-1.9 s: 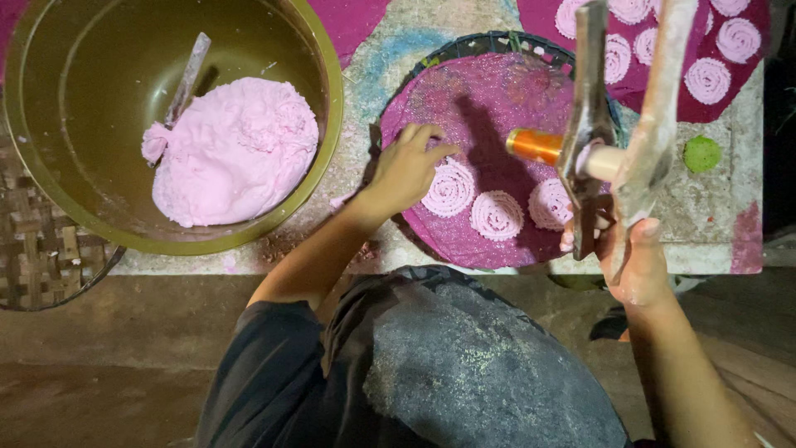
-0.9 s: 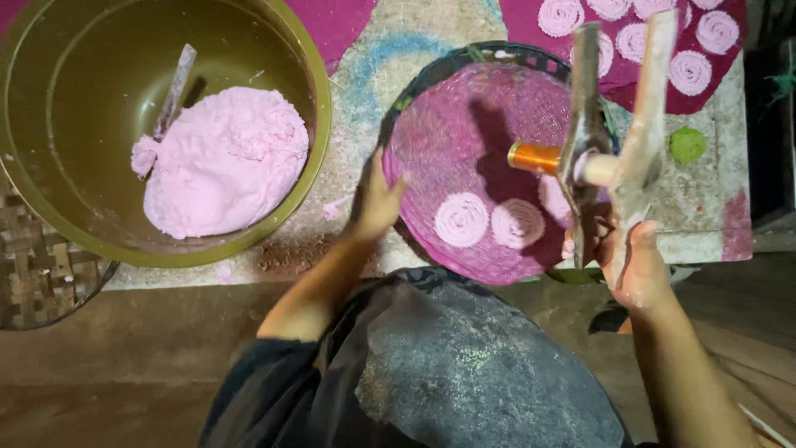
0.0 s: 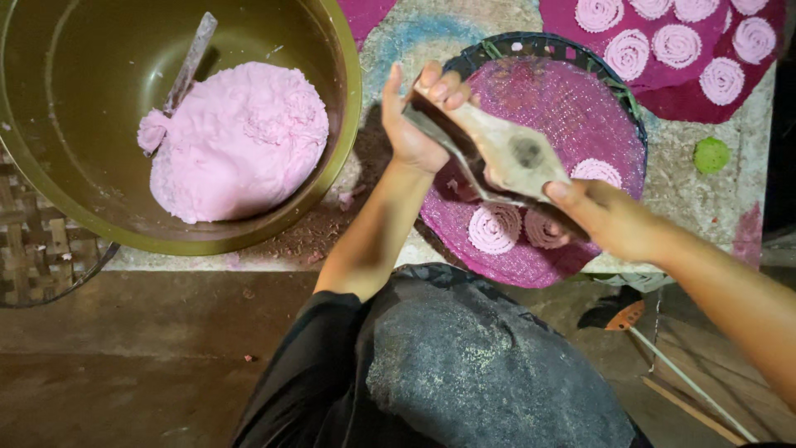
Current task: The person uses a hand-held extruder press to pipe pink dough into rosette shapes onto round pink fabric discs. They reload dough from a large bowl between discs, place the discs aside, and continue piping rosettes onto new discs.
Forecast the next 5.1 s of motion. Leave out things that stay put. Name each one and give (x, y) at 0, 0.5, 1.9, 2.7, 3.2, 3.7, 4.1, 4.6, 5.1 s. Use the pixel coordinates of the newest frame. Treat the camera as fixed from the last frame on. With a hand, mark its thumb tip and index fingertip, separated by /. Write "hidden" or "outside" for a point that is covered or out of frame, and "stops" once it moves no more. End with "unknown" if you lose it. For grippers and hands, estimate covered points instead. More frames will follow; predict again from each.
wooden press handle with orange barrel: (479, 180) (491, 169) (458, 164) (521, 137) (542, 142) (590, 161) (607, 168) (608, 166) (571, 175)
wooden press handle with white plunger: (517, 154) (541, 142) (496, 136) (566, 130) (593, 137) (647, 163) (662, 171) (661, 167) (618, 161)
left hand: (394, 63)/(423, 89) (395, 42)/(435, 70) (362, 34)/(399, 60) (498, 143)/(519, 124) (457, 153)/(462, 146) (433, 167)/(457, 152) (437, 156)/(462, 148) (437, 165)/(462, 157) (515, 32)/(550, 74)
right hand: (552, 187)/(554, 229) (580, 180)/(576, 223) (535, 178)/(532, 211) (598, 177)/(586, 199) (618, 192)/(574, 193) (671, 227)/(599, 208) (688, 233)/(613, 208) (688, 230)/(616, 212) (647, 192)/(624, 235)

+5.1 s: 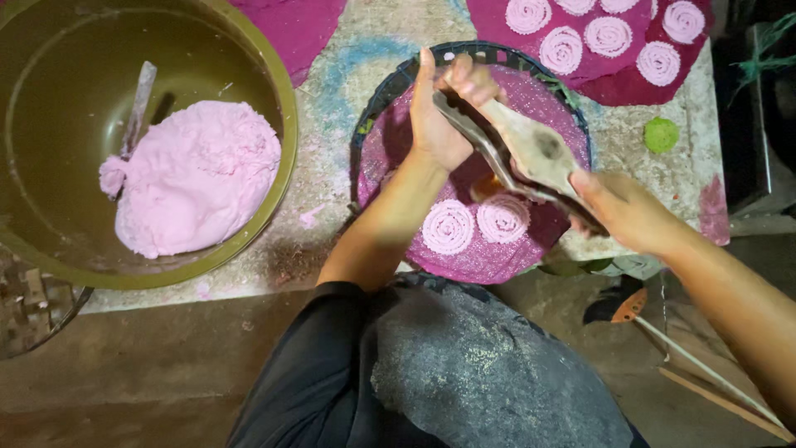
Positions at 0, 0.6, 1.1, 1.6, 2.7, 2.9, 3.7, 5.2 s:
wooden press handle with orange barrel: (500, 168) (484, 141) (499, 127) (493, 126) (537, 115) (545, 112) (488, 69) (629, 217)
wooden press handle with white plunger: (540, 149) (519, 122) (543, 109) (532, 108) (575, 98) (585, 95) (530, 52) (664, 212)
left hand: (420, 44)/(456, 77) (398, 19)/(430, 58) outside/(454, 32) outside/(444, 36) outside/(500, 11) outside/(511, 1) (480, 93)/(488, 56) (453, 201)/(448, 194)
right hand: (575, 175)/(568, 220) (554, 153)/(554, 178) (578, 144)/(571, 164) (568, 143)/(557, 152) (603, 133)/(602, 157) (615, 130)/(608, 150) (558, 93)/(557, 125) (663, 273)/(616, 255)

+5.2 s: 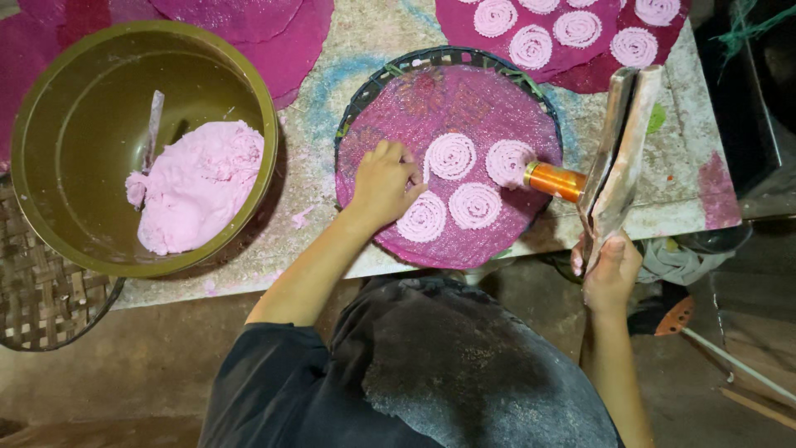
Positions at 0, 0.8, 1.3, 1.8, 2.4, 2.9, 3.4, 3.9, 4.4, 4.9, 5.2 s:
wooden press handle with orange barrel: (590, 189) (613, 193) (619, 190) (625, 190) (587, 165) (118, 339) (54, 248) (53, 210) (31, 216) (7, 207) (6, 210)
wooden press handle with white plunger: (622, 180) (646, 183) (649, 179) (655, 181) (617, 142) (157, 350) (137, 327) (51, 120) outside outside outside
flat dough spatula: (153, 129) (153, 129) (153, 129) (153, 129) (153, 129) (153, 129) (153, 129) (153, 129) (153, 129) (152, 117) (184, 210)
left hand: (422, 189)/(415, 183) (446, 187)/(441, 180) (445, 189)/(446, 184) (461, 170)/(462, 165) (202, 157)/(192, 150) (189, 325)/(206, 311) (66, 275)/(94, 261) (85, 227)/(77, 205) (60, 216)/(26, 190) (29, 190)/outside (23, 189)/outside
right hand: (624, 240)/(586, 231) (645, 243)/(607, 237) (652, 240)/(614, 234) (661, 239)/(619, 236) (608, 219)/(591, 219) (197, 335)/(179, 271) (147, 298)/(177, 262) (22, 205)/outside (10, 168)/outside (128, 170)/(118, 164) (114, 147)/(126, 137)

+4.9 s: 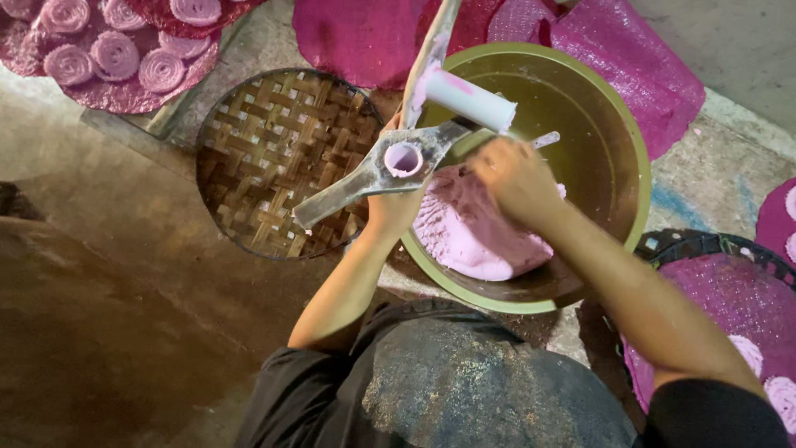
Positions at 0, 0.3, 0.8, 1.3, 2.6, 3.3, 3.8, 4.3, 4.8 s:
wooden press handle with orange barrel: (403, 159) (400, 161) (398, 164) (397, 161) (478, 181) (459, 164) (491, 179) (489, 175) (448, 133)
wooden press handle with white plunger: (429, 82) (420, 81) (417, 86) (415, 82) (550, 145) (534, 119) (574, 151) (579, 143) (526, 49)
flat dough spatula: (529, 147) (460, 224) (464, 177) (472, 197) (524, 197) (538, 193) (533, 197) (518, 197) (510, 185)
left hand: (434, 160)/(408, 118) (430, 156)/(404, 116) (430, 159)/(401, 119) (429, 155)/(400, 118) (491, 204)/(496, 156) (484, 170)/(488, 141) (501, 189)/(520, 149) (508, 197)/(526, 147) (483, 143)/(482, 91)
right hand: (485, 181)/(475, 167) (481, 150)/(488, 144) (496, 191)/(500, 192) (499, 209)/(482, 211) (591, 240)/(577, 219) (608, 235)/(590, 212) (572, 218)/(564, 198) (567, 221)/(569, 202) (518, 215)/(524, 169)

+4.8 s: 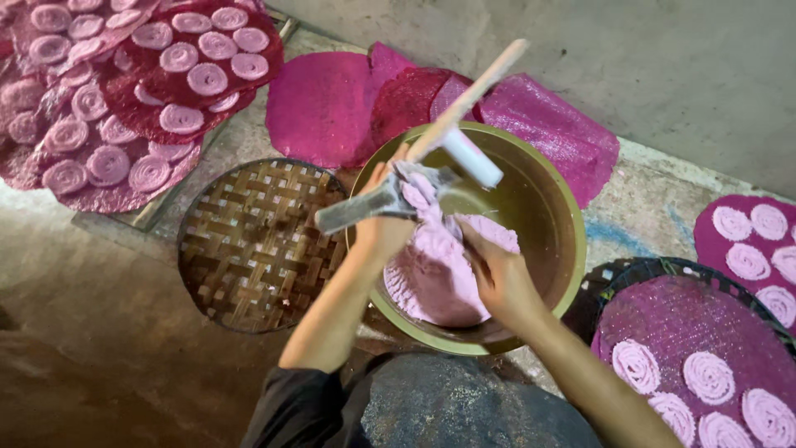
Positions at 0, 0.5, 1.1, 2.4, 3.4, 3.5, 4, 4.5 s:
wooden press handle with orange barrel: (396, 197) (395, 177) (458, 256) outside (718, 378) (703, 364) (713, 344) (726, 349)
wooden press handle with white plunger: (445, 127) (426, 122) (602, 259) outside (787, 387) (759, 371) (770, 354) outside
flat dough spatula: (458, 234) (456, 240) hidden (442, 271) stops
left hand: (427, 201)/(417, 162) (414, 182)/(380, 124) (476, 293)/(483, 267) (687, 313)/(669, 293) (686, 266)/(715, 284) (666, 254)/(687, 271) (674, 229)/(703, 254) (685, 230)/(728, 255)
right hand: (464, 258)/(460, 218) (469, 270)/(459, 242) (618, 258)/(643, 180) outside outside (795, 415)/(752, 446) outside/(750, 411) outside/(777, 440)

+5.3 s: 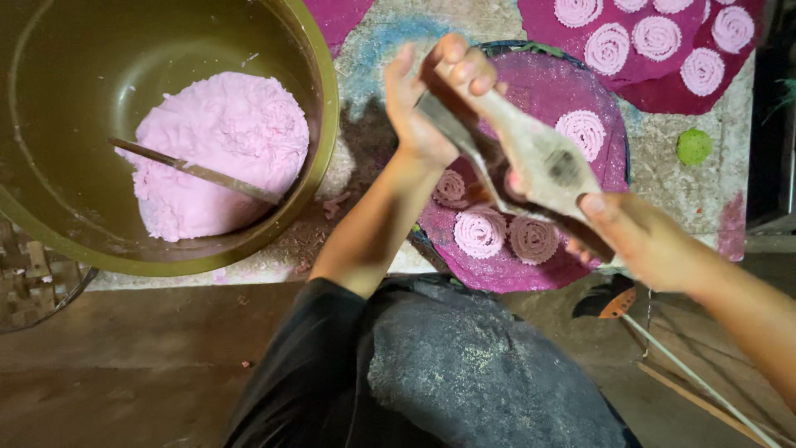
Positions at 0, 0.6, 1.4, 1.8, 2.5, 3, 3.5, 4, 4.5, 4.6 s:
wooden press handle with orange barrel: (495, 180) (499, 179) (506, 167) (542, 154) (619, 194) (667, 218) (541, 177) (466, 162) (469, 164) (486, 166)
wooden press handle with white plunger: (552, 165) (556, 163) (558, 152) (597, 149) (671, 206) (732, 242) (592, 180) (500, 148) (511, 147) (528, 147)
left hand: (401, 47)/(446, 64) (407, 42)/(451, 61) (427, 31)/(474, 43) (487, 159)/(507, 136) (441, 210)/(477, 166) (486, 195)/(506, 169) (416, 115)/(419, 51) (383, 44)/(416, 74) (373, 31)/(410, 64) (393, 34)/(430, 68)
right hand: (589, 198)/(570, 239) (593, 194)/(577, 242) (593, 190)/(581, 230) (632, 194)/(588, 214) (670, 268)/(618, 220) (705, 303)/(666, 248) (619, 220)/(571, 212) (534, 175)/(533, 202) (543, 172)/(539, 203) (565, 174)/(559, 202)

